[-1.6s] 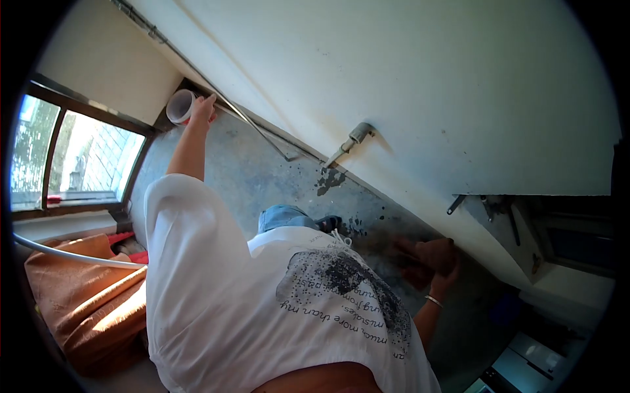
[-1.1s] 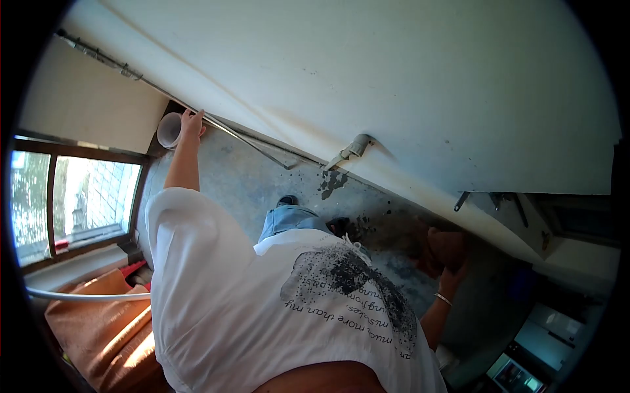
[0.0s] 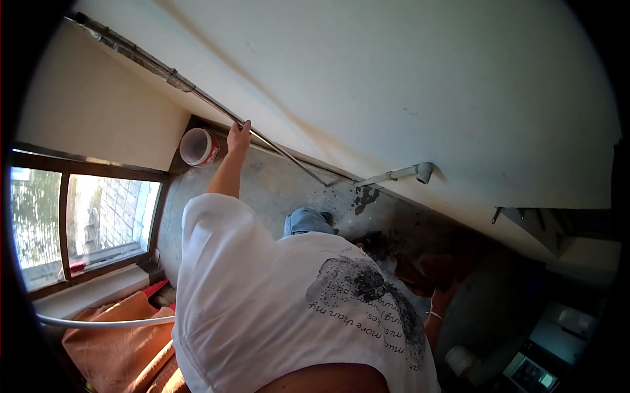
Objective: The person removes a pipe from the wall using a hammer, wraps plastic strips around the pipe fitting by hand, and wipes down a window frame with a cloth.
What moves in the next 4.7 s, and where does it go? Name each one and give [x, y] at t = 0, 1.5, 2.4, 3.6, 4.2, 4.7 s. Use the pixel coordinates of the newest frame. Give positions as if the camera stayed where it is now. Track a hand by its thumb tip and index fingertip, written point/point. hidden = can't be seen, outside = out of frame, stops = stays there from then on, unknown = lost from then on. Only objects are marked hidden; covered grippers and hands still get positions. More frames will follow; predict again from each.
long shiny metal pole: [224, 110] [309, 143] stops
brown cloth: [429, 271] [428, 279] [456, 265] [334, 335] [352, 293] [316, 297]
hammer with dark handle: [538, 216] [538, 216] [538, 216] [532, 206] [539, 256] [411, 258]
left hand: [248, 122]/[244, 127] [350, 135]/[348, 124] [459, 260]/[458, 248] [333, 326]/[323, 324] [357, 288]/[348, 282] [325, 296]/[313, 292]
right hand: [438, 279]/[451, 270] [437, 285]/[447, 278] [447, 274]/[471, 262] [533, 215]/[534, 209] [528, 258]/[526, 262] [418, 263]/[424, 261]

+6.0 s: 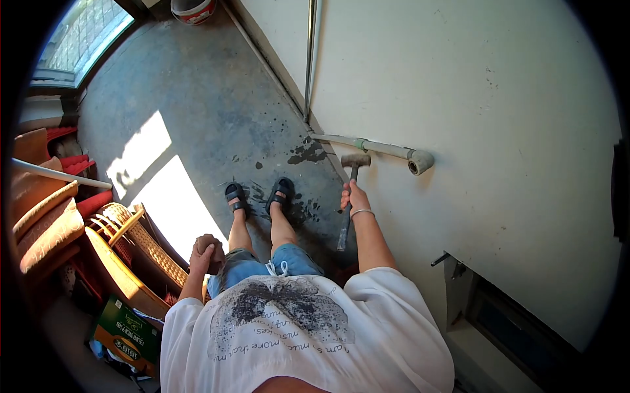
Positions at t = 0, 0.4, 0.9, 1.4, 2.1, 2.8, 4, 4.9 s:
brown cloth: [210, 253] [217, 236] [234, 221] [233, 218] [232, 218] [232, 218] [233, 136] [233, 136]
hammer with dark handle: [354, 174] [327, 185] [296, 146] [305, 128] [289, 121] [299, 148] [305, 143] [306, 144]
left hand: [212, 247]/[206, 238] [229, 243]/[218, 234] [245, 236]/[234, 226] [247, 238]/[237, 225] [246, 238]/[236, 226] [245, 238]/[236, 225] [245, 140]/[235, 135] [246, 139]/[235, 134]
right hand: [352, 180]/[344, 187] [327, 200]/[329, 204] [306, 155]/[313, 154] [314, 132]/[320, 132] [301, 128]/[305, 128] [308, 155]/[309, 160] [308, 163]/[309, 166] [310, 165]/[312, 169]

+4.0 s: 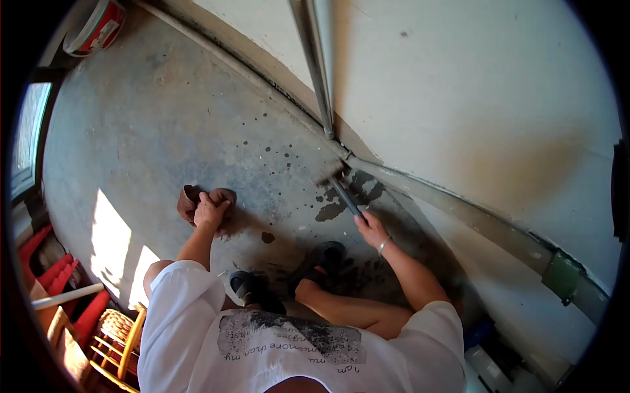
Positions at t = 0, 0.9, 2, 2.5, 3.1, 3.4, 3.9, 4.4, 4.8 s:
hammer with dark handle: [342, 191] [348, 195] [344, 190] [336, 182] [354, 202] [341, 204] [340, 203] [344, 185] [342, 184]
right hand: [354, 218]/[357, 220] [360, 225]/[365, 229] [357, 224]/[361, 228] [350, 210]/[354, 211] [377, 229]/[384, 221] [359, 230]/[363, 231] [342, 221]/[352, 209] [339, 197]/[350, 203] [339, 196]/[350, 202]

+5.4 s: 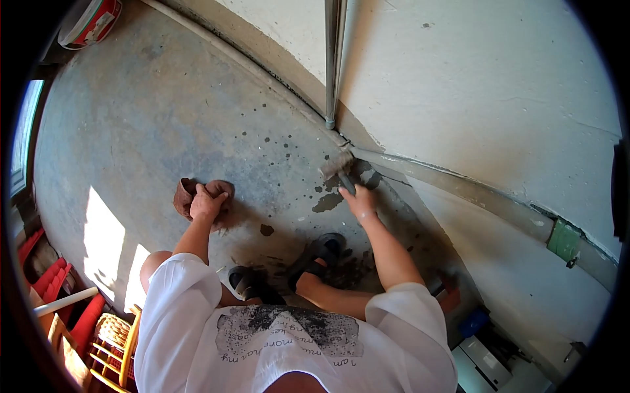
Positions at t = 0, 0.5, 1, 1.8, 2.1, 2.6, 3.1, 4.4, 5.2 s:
brown cloth: [202, 196] [202, 195] [202, 194] [242, 160] stops
hammer with dark handle: [343, 178] [330, 163] [362, 194] [367, 210] [365, 208] [368, 208] [367, 206] [315, 171] [304, 163]
left hand: [226, 195]/[203, 192] [226, 196]/[203, 191] [225, 196]/[203, 190] [333, 167]/[329, 159] [328, 150]/[324, 147] [341, 146]/[339, 143] [337, 153]/[332, 151] [321, 204]/[310, 202] [313, 197]/[300, 193]
right hand: [340, 190]/[348, 194] [331, 174]/[338, 177] [389, 221]/[396, 215] [386, 248]/[393, 250] [385, 247]/[392, 249] [391, 246]/[399, 248] [394, 244]/[403, 245] [564, 286]/[584, 291] [572, 280]/[584, 286]

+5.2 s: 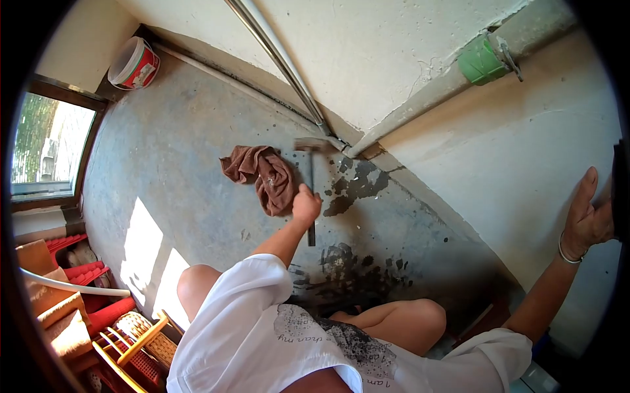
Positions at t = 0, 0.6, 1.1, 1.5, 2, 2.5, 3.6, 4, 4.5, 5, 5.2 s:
hammer with dark handle: [310, 167] [327, 168] [318, 173] [325, 165] [310, 204] [317, 223] stops
gray pipe with green fitting: [482, 60] [482, 60] [482, 60] [482, 60] [482, 60] [482, 60] [482, 60] [482, 60] [476, 67] [433, 64] [421, 60]
left hand: [318, 194]/[307, 192] [325, 203]/[314, 198] [322, 204]/[313, 202] [328, 198]/[317, 195] [318, 228]/[307, 230] [338, 153]/[332, 153] [345, 153]/[338, 150] [345, 154]/[340, 152] [378, 147]/[364, 135] [375, 149]/[366, 139] [372, 151]/[364, 140]

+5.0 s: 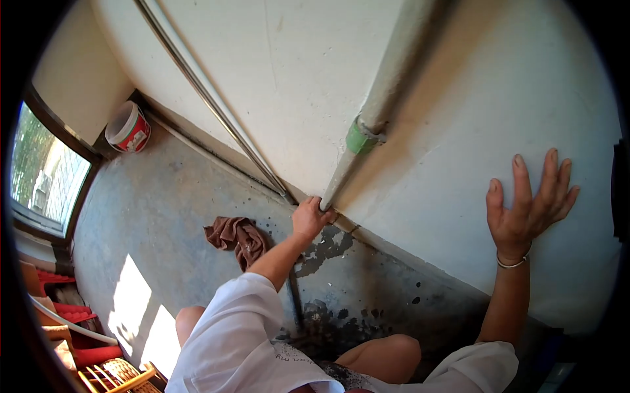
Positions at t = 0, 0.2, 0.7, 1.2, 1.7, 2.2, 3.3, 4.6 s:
hammer with dark handle: [294, 290] [294, 290] [294, 290] [294, 290] [294, 290] [294, 290] [377, 245] [419, 198]
left hand: [330, 213]/[322, 206] [328, 216]/[320, 207] [362, 180]/[336, 161] [359, 162]/[346, 149] [357, 159]/[342, 150] [364, 160]/[343, 150] [359, 168]/[343, 153] [360, 170]/[339, 155]
right hand: [503, 179]/[520, 157] [503, 180]/[517, 158] [510, 182]/[518, 163] [385, 148]/[397, 133] [383, 145]/[395, 140] [356, 223]/[360, 217] [364, 261]/[364, 265] [409, 205]/[380, 224]

